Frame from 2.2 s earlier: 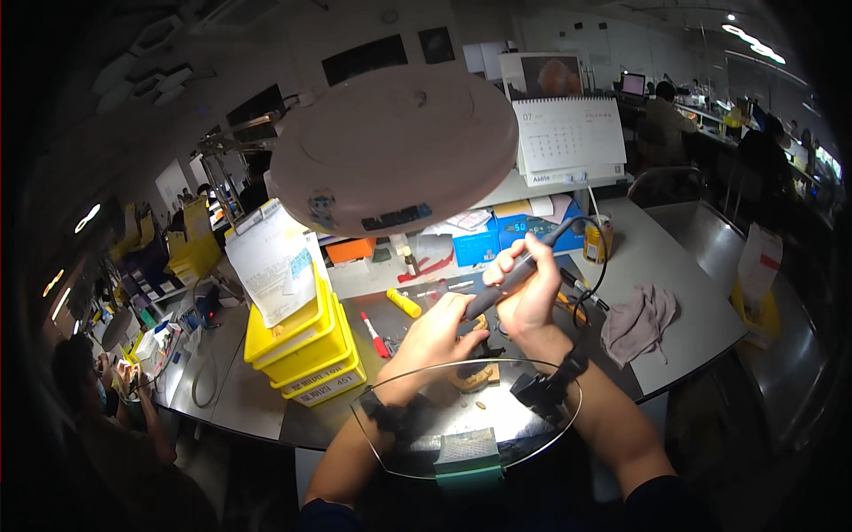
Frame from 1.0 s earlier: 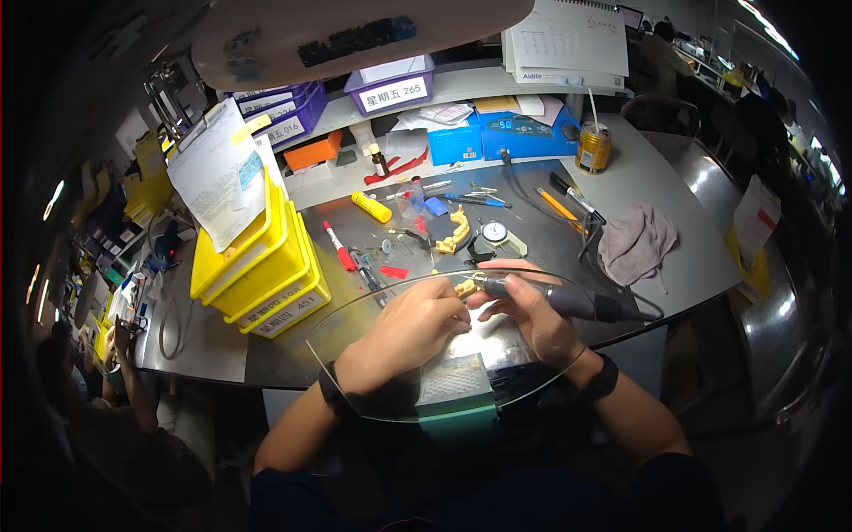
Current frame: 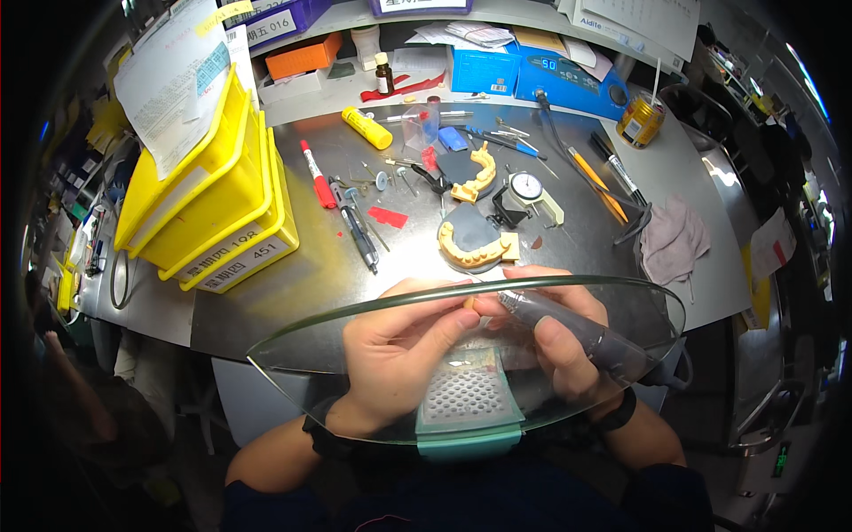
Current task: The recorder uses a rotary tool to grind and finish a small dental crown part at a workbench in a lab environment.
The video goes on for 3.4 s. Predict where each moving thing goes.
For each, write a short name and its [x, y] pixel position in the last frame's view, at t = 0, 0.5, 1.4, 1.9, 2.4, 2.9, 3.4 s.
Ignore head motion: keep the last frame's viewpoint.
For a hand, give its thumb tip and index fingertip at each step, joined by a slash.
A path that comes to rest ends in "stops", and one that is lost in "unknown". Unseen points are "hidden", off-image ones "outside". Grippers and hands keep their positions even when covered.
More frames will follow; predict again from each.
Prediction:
small ivory dental crown: [470, 302] [479, 315] [480, 319] [481, 320] [485, 319] [478, 320] [479, 322]
left hand: [464, 320]/[464, 293] [471, 336]/[470, 308] [468, 337]/[470, 320] [468, 340]/[469, 324] [462, 332]/[464, 315] [463, 340]/[460, 322] [460, 340]/[449, 330]
right hand: [543, 328]/[507, 274] [541, 342]/[528, 307] [545, 346]/[518, 321] [545, 343]/[520, 315] [559, 344]/[535, 313] [548, 348]/[528, 312] [549, 349]/[522, 317]

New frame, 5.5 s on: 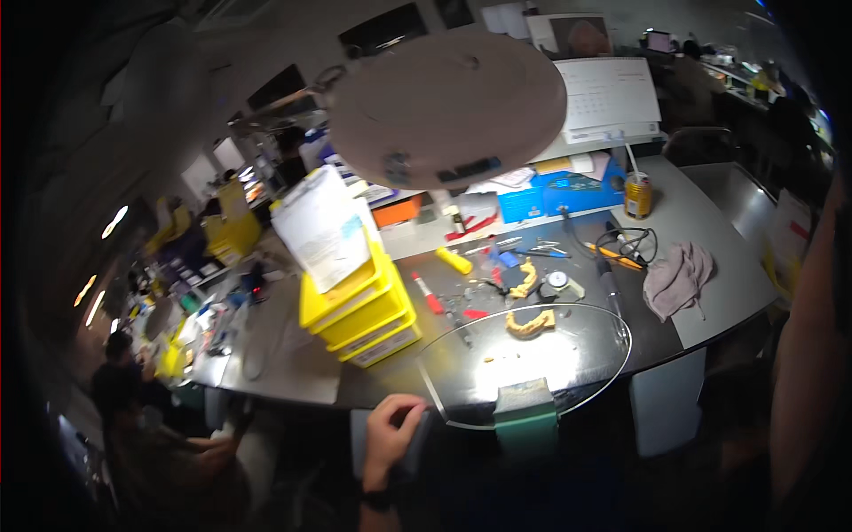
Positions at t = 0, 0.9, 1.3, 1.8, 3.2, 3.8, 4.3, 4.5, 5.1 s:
dark gray rotary handpiece: [608, 282] [608, 282] [608, 282] [608, 282] [598, 333] [584, 348] stops
small ivory dental crown: hidden hidden hidden hidden [519, 329] [521, 349] stops
left hand: [425, 411]/[425, 407] [424, 408]/[425, 405] [423, 407]/[425, 403] [410, 404]/[413, 402] [516, 339]/[513, 334] [516, 361]/[514, 346] [516, 367]/[515, 351] stops
right hand: [750, 122]/[729, 90] [735, 102]/[690, 37] [727, 172]/[681, 83] [722, 147]/[685, 130] [550, 319]/[539, 308] [544, 348]/[540, 325] [551, 355]/[542, 341] [550, 360]/[540, 344] [551, 361]/[543, 350]

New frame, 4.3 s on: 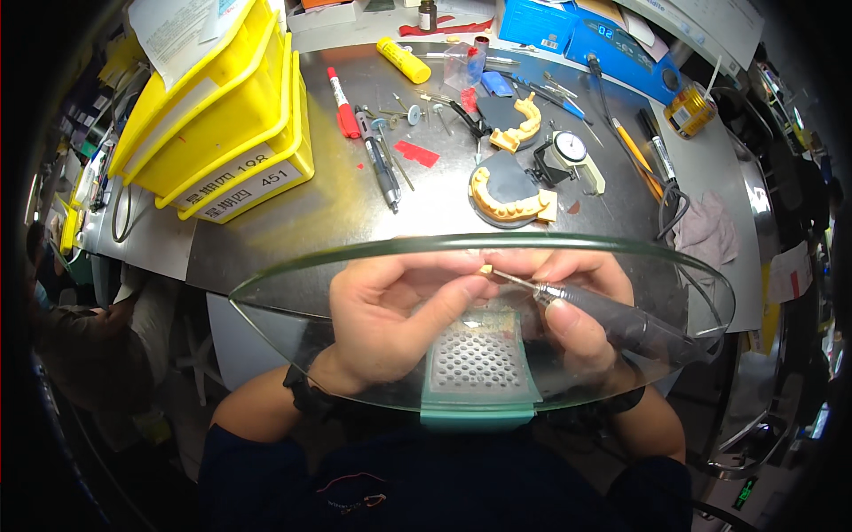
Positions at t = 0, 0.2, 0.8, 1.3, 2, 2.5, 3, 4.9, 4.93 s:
small ivory dental crown: [486, 269] [483, 268] [484, 273] [486, 272] [493, 277] stops
left hand: [471, 296]/[477, 263] [473, 299]/[476, 266] [479, 298]/[471, 270] [481, 298]/[473, 270] [477, 300]/[474, 272] [476, 300]/[472, 280] [478, 303]/[470, 284] stops
right hand: [554, 313]/[544, 272] [551, 321]/[537, 277] [550, 320]/[534, 283] [553, 312]/[534, 280] [562, 309]/[539, 278] [559, 312]/[533, 279] [564, 311]/[542, 280] [557, 315]/[537, 289] [559, 312]/[539, 288]

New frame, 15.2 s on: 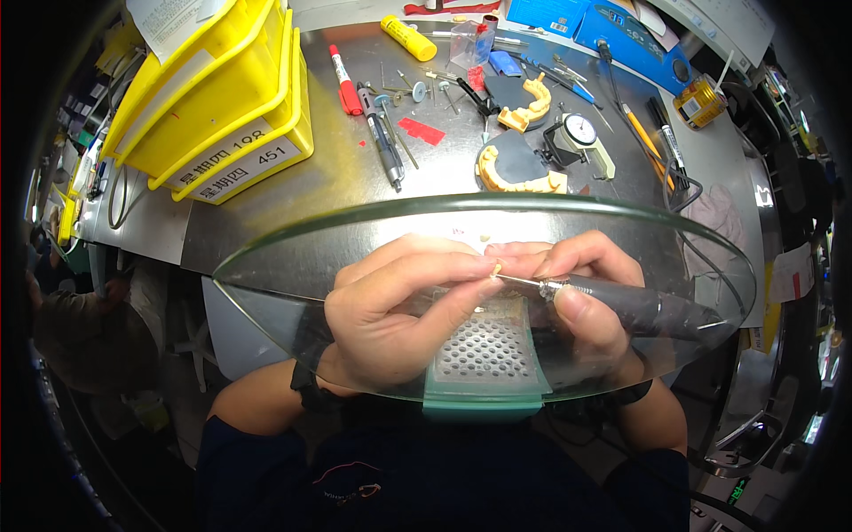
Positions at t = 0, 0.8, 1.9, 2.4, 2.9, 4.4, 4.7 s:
dark gray rotary handpiece: hidden [630, 305] [641, 170] [649, 162] stops
small ivory dental crown: [497, 270] hidden [480, 226] [506, 248] [525, 218] [515, 277] [514, 281]

